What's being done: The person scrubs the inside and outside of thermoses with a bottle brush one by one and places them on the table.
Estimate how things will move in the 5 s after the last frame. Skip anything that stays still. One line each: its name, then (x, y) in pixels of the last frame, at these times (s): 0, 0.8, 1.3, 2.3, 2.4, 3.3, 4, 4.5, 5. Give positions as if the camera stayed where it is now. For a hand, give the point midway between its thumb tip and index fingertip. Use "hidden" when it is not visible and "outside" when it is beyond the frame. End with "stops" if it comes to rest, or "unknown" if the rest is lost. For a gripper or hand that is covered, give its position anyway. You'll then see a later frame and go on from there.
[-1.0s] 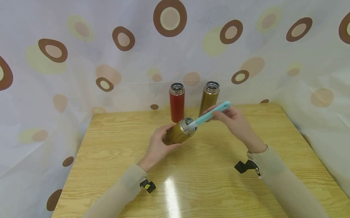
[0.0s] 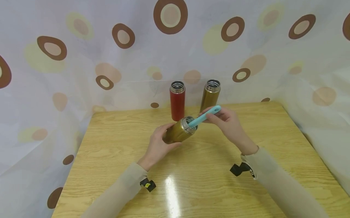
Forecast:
gold thermos: (179, 131) (177, 130) (179, 130) (176, 131) (175, 131) (174, 131) (172, 130) (169, 132) (169, 132)
bottle brush with yellow sponge and blue handle: (194, 123) (201, 116) (194, 122) (204, 115) (206, 114) (211, 111) (214, 110) (216, 111) (218, 109)
left hand: (182, 132) (181, 131) (182, 131) (180, 132) (179, 132) (178, 132) (175, 131) (174, 134) (173, 133)
right hand: (208, 114) (220, 103) (211, 111) (226, 101) (227, 100) (236, 97) (241, 97) (244, 96) (245, 94)

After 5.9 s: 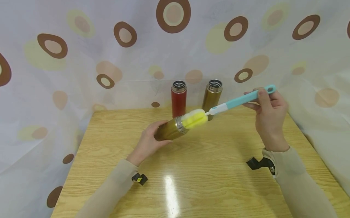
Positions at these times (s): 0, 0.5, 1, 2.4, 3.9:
gold thermos: (170, 130) (170, 128) (166, 124) (167, 126) (168, 122)
bottle brush with yellow sponge and blue handle: (226, 107) (232, 103) (232, 101) (227, 109) (230, 102)
left hand: (174, 131) (174, 129) (170, 126) (172, 126) (171, 124)
right hand: (257, 92) (267, 89) (266, 90) (262, 91) (264, 89)

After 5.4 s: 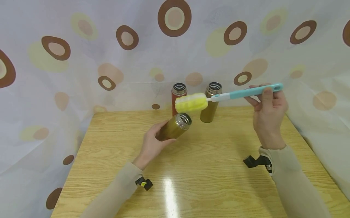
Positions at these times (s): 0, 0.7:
gold thermos: (174, 128) (165, 125)
left hand: (176, 129) (170, 125)
right hand: (263, 87) (271, 89)

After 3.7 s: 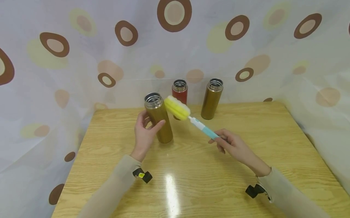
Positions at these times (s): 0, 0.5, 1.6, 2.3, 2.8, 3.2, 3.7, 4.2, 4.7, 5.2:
bottle brush with yellow sponge and blue handle: (200, 126) (197, 128) (198, 136) (199, 136) (196, 135) (198, 141) (198, 140) (198, 141) (196, 138) (195, 139)
right hand: (216, 137) (212, 141) (211, 151) (212, 151) (209, 152) (212, 159) stops

